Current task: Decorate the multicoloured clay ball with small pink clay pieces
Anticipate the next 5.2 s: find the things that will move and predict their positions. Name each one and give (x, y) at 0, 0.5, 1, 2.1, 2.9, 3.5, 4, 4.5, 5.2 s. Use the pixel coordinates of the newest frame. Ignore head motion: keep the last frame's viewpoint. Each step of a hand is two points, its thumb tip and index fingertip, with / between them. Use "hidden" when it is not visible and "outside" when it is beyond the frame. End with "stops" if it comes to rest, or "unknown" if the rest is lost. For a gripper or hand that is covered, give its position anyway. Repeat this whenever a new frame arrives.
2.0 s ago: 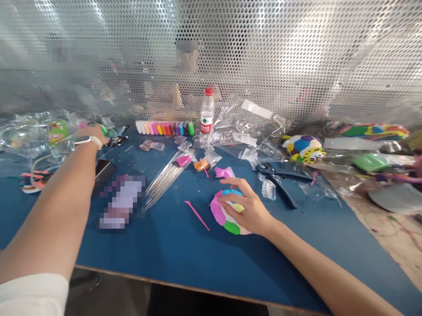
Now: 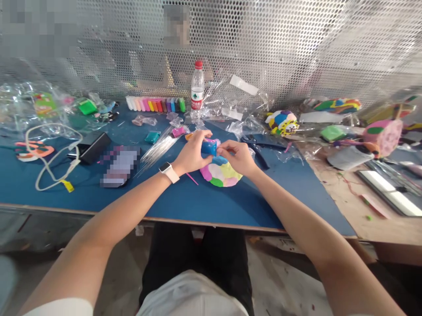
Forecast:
left hand: (209, 155)/(212, 138) (218, 156)/(212, 156) (214, 157)/(212, 158) (212, 153)/(206, 156) (218, 149)/(216, 141) (209, 141)/(205, 153) (208, 140)/(212, 141) (208, 138)/(212, 141) (211, 138)/(216, 150)
right hand: (217, 149)/(218, 153) (215, 150)/(217, 153) (212, 154)/(218, 157) (217, 154)/(222, 158) (225, 146)/(223, 144) (215, 160)/(214, 145) (214, 156)/(214, 148) (213, 160)/(211, 149) (211, 169)/(207, 157)

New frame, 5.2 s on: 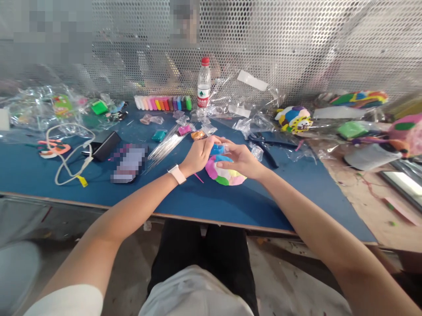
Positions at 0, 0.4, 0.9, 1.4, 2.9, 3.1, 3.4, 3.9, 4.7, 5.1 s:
multicoloured clay ball: (226, 171) (226, 171) (226, 171) (226, 171) (226, 171) (228, 171) (229, 171) (228, 170) (227, 161) (224, 155)
blue clay packet: (217, 150) (217, 152) (214, 146) (214, 147) (183, 155) stops
small blue clay piece: hidden hidden (242, 137) (235, 150) (236, 137) (239, 137) (237, 140) (239, 144) (238, 144) (243, 137)
left hand: (216, 136)/(222, 149) (218, 139)/(218, 150) (211, 136)/(212, 146) (213, 139)/(212, 147) (222, 167)/(217, 157) (221, 163)/(218, 155) (218, 160)/(215, 152) (200, 162)/(201, 166) (208, 152)/(206, 154) (207, 143)/(207, 141)
right hand: (216, 168)/(212, 156) (223, 157)/(220, 159) (237, 136)/(239, 140) (219, 150)/(223, 153) (231, 139)/(231, 136) (234, 138)/(229, 134) (231, 143)/(228, 141) (235, 147)/(233, 144) (235, 147)/(233, 145) (233, 139)/(235, 138)

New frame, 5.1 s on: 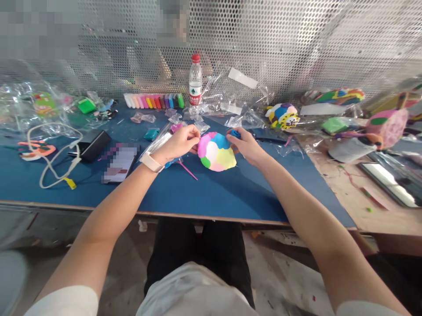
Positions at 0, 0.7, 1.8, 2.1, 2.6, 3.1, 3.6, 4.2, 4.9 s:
multicoloured clay ball: (217, 152) (216, 147) (215, 133) (218, 135) (217, 144) (207, 134) (206, 129) (207, 128) (208, 126)
small blue clay piece: (235, 133) (239, 128) (248, 129) (251, 129) (249, 128) (225, 141) (215, 147) (216, 140) (217, 139)
left hand: (200, 140)/(199, 138) (212, 146)/(204, 146) (201, 137)/(213, 134) (210, 153)/(220, 131) (215, 146)/(213, 138) (212, 139)/(206, 131) (213, 138)/(208, 128) (218, 146)/(211, 128) (217, 144)/(211, 132)
right hand: (226, 136)/(228, 135) (220, 144)/(230, 127) unknown

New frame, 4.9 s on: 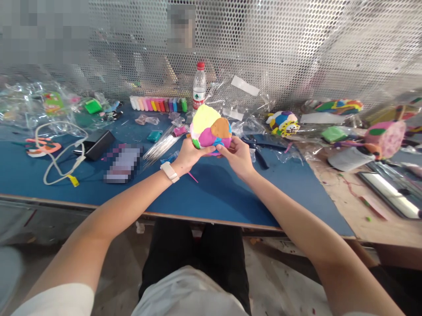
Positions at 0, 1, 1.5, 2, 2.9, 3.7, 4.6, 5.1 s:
multicoloured clay ball: (210, 130) (209, 130) (219, 127) (215, 129) (216, 129) (219, 128) (224, 129) (223, 129)
left hand: (219, 148)/(213, 136) (217, 143)/(210, 133) (216, 150)/(218, 141) (214, 150)/(217, 144) (216, 150)/(221, 143) (209, 145)/(216, 140) (218, 155)/(223, 156) (190, 148)/(185, 156)
right hand: (217, 146)/(220, 142) (219, 144)/(217, 144) (222, 141)/(222, 137) (219, 144)/(217, 140) (220, 142)/(219, 142) stops

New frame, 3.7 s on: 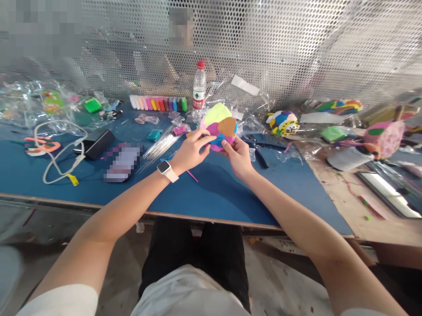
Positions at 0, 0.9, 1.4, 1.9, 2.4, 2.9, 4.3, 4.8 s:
multicoloured clay ball: (219, 127) (224, 128) (223, 128) (221, 129) (220, 129) (220, 130) (235, 126) (223, 129)
small blue clay piece: (220, 140) (225, 139) (224, 140) (222, 141) (221, 142) (220, 142) (231, 138) (225, 140)
left hand: (209, 144)/(216, 139) (218, 154)/(223, 155) (190, 147)/(185, 155) (142, 156)/(128, 149) (139, 157)/(132, 147) (155, 150)/(151, 151) (200, 130)/(203, 137) (222, 137)/(209, 148)
right hand: (221, 140)/(220, 138) (224, 139)/(227, 140) (222, 140)/(225, 138) (221, 141)/(223, 140) (221, 142)/(223, 140) (221, 142)/(223, 140) (230, 135)/(235, 128) (223, 139)/(222, 135)

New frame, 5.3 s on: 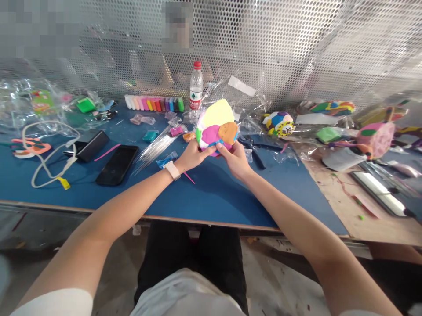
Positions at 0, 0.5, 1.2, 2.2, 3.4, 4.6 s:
multicoloured clay ball: (218, 127) (214, 130) (212, 128) (221, 133) (229, 133) (222, 138)
small blue clay piece: (218, 145) (218, 146) (217, 147) (217, 151) (227, 145) (223, 154)
right hand: (216, 144)/(217, 143) (217, 144)/(215, 148) (211, 157)/(216, 150) (224, 138)/(222, 141) (235, 131)/(230, 134) (227, 138)/(227, 142)

